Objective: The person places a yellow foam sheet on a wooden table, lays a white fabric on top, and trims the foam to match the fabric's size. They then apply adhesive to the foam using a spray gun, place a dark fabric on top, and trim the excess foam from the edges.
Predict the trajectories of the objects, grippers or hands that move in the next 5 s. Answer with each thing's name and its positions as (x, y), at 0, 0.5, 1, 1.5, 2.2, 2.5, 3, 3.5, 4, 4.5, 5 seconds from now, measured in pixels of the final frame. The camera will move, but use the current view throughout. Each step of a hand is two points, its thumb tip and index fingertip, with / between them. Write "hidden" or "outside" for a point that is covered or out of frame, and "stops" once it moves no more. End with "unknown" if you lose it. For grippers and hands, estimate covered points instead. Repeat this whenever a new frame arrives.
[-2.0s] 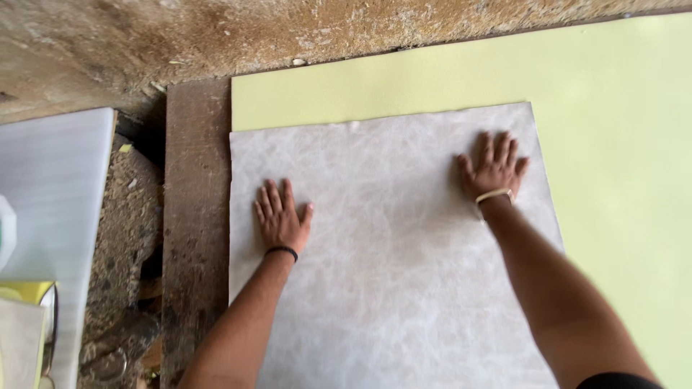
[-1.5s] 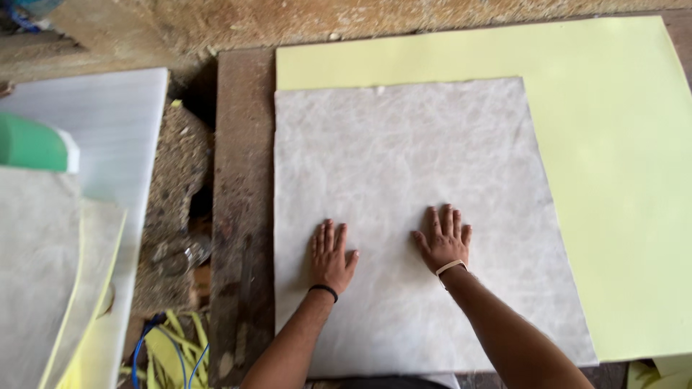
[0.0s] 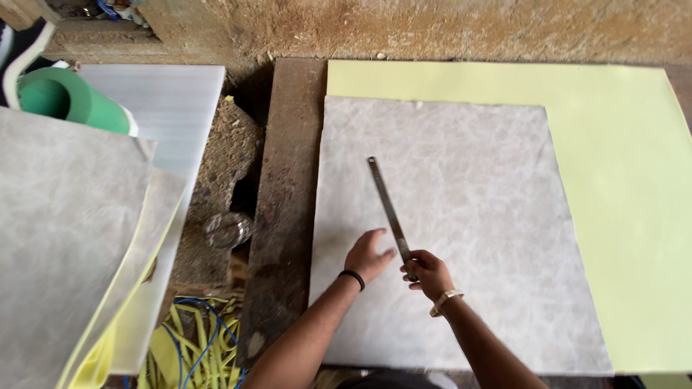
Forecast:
steel ruler blade: (391, 216) (401, 141) (367, 100) (385, 101) (435, 105) (487, 106) (533, 110) (596, 88) (539, 99) (537, 100) (541, 109)
left hand: (395, 253)/(384, 231) (365, 141)/(352, 119) (351, 124)/(329, 107) (352, 121)/(330, 105) (429, 142)/(403, 123) (507, 143)/(484, 120) stops
right hand: (410, 261)/(405, 258) (442, 166)/(437, 164) (409, 101)/(401, 100) (433, 102)/(419, 103) (486, 109)/(472, 108) (532, 110)/(516, 107) (579, 115)/(559, 112) (625, 120)/(618, 120) (537, 136)/(539, 128) (537, 138)/(536, 130) (542, 148)/(542, 139)

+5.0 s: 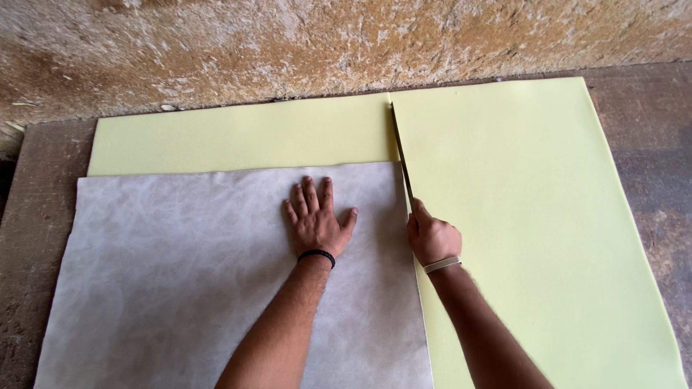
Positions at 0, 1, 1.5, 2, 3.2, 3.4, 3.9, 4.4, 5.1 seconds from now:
steel ruler blade: (402, 160) (422, 285) outside outside outside (528, 369) (521, 363) stops
left hand: (354, 209)/(324, 178) (358, 225)/(335, 187) outside outside outside outside outside outside (201, 307)/(179, 271)
right hand: (412, 215)/(414, 200) (431, 354)/(434, 335) outside outside outside outside outside/(532, 388) outside (285, 346)/(334, 285)

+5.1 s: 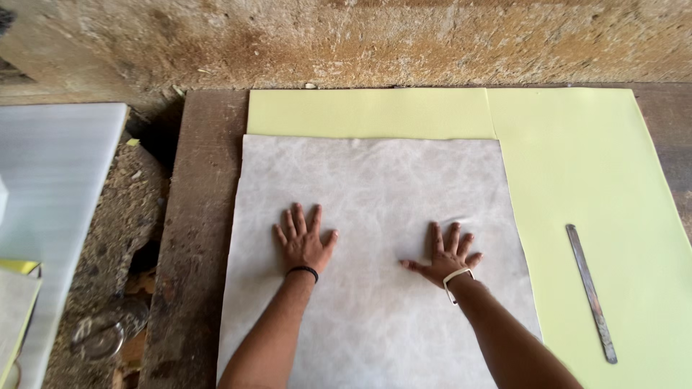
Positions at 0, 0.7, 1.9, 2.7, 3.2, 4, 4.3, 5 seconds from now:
steel ruler blade: (591, 293) (591, 293) (591, 293) (591, 293) (591, 293) (583, 293) (583, 292) (577, 272)
narrow yellow foam strip: (370, 113) (370, 113) (395, 109) (558, 233) (606, 273) (637, 293) (681, 315) outside
wide yellow foam offcut: (600, 238) (600, 238) (600, 238) (600, 238) (600, 238) (557, 247) (576, 260) (621, 306)
left hand: (335, 232)/(316, 205) (281, 133)/(240, 127) (330, 137)/(330, 132) (410, 316)/(407, 279) (533, 361)/(532, 341) (578, 356)/(558, 333) (571, 348)/(549, 327) (561, 325)/(545, 315)
right hand: (402, 265)/(435, 224) (412, 171)/(435, 149) (408, 172)/(433, 150) (587, 283)/(587, 272) (644, 336)/(661, 328) (665, 359)/(669, 349) outside/(682, 363) outside

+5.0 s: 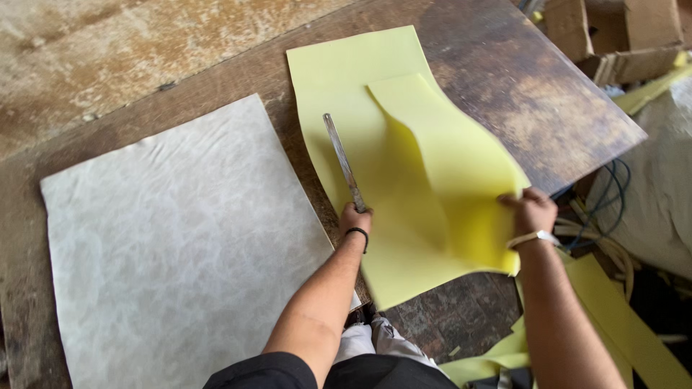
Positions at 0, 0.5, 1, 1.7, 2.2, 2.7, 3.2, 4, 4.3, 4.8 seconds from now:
steel ruler blade: (344, 163) (341, 166) (352, 191) stops
white fabric with dark backing: (189, 249) (189, 249) (189, 249) (189, 249) (189, 249) (189, 249) (189, 249) (189, 249) (163, 273) (208, 260)
narrow yellow foam strip: (454, 173) outside outside outside outside hidden hidden hidden hidden hidden
wide yellow foam offcut: (389, 173) (586, 173) outside (674, 287) (614, 328) hidden hidden hidden hidden hidden
left hand: (373, 210)/(362, 208) (359, 198)/(351, 201) (465, 210)/(453, 197) (445, 237)/(438, 229) (353, 276)/(341, 270) (242, 351)/(227, 344) (189, 374)/(169, 364) (118, 378)/(112, 367) (105, 381)/(101, 365) (226, 307)/(228, 302)
right hand: (505, 196)/(513, 191) (674, 288)/(690, 295) (678, 324)/(670, 316) outside (493, 237)/(488, 234) (306, 299)/(300, 274) (240, 292)/(225, 258) (206, 335)/(204, 295) (203, 372)/(200, 327) (235, 309)/(244, 292)

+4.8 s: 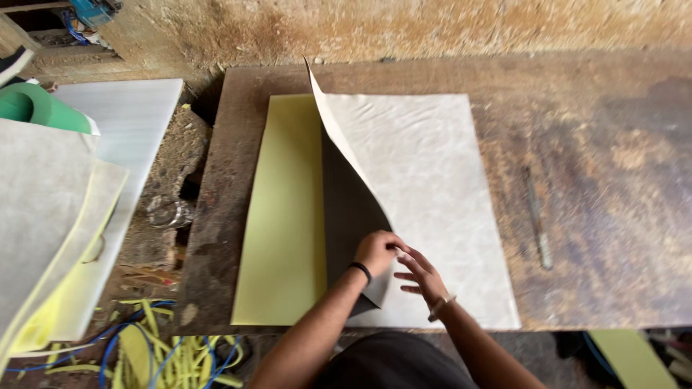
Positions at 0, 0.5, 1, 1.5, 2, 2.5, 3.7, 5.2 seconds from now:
white fabric with dark backing: (405, 205) (424, 210) (442, 180) stops
metal spray gun: (169, 212) (169, 212) (169, 212) (169, 212) (189, 192) (169, 184) (372, 102) (341, 59)
blue air hose: (146, 346) (146, 346) (146, 346) (146, 346) (146, 346) (146, 346) (339, 276) (297, 268)
left hand: (397, 252)/(402, 250) (394, 271)/(396, 267) (342, 289)/(341, 282) (234, 261)/(226, 256) (229, 203)/(188, 184) (210, 200)/(177, 165) (352, 264)/(357, 271) (268, 313)/(271, 316)
right hand: (406, 258)/(405, 249) (490, 263)/(492, 255) (437, 252)/(435, 244) (336, 251)/(333, 238) (313, 267)/(314, 236) (305, 266)/(308, 234) (359, 145)/(367, 136) (334, 98)/(339, 99)

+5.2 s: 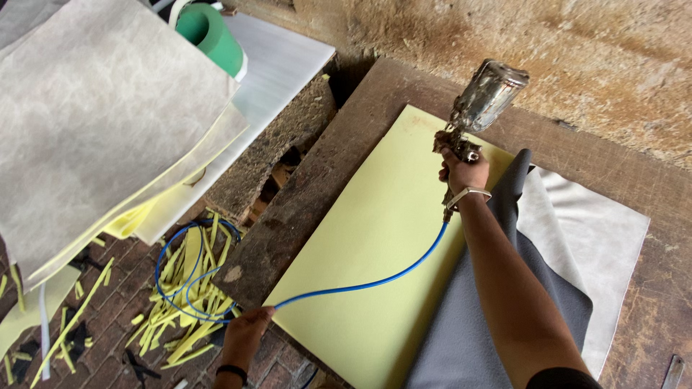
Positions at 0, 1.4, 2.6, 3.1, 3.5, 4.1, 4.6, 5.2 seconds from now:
metal spray gun: (474, 121) (388, 302) (494, 182) (382, 271) (420, 248) (499, 190) (512, 196) (396, 278)
blue air hose: (314, 293) (323, 354) (336, 321) (316, 338) (329, 332) (350, 320) (354, 322) (319, 340)
left hand: (269, 312)/(270, 314) (302, 340)/(299, 323) (287, 316)/(284, 310) (290, 325)/(286, 311) (307, 319)/(300, 308) (320, 307)/(315, 303) (324, 310)/(320, 306) (297, 326)/(294, 310)
right hand: (444, 150)/(449, 153) (399, 346)/(399, 330) (465, 209)/(473, 204) (386, 314)/(390, 305) (420, 290)/(424, 282) (474, 230)/(482, 219) (491, 233)/(503, 221) (400, 323)/(402, 316)

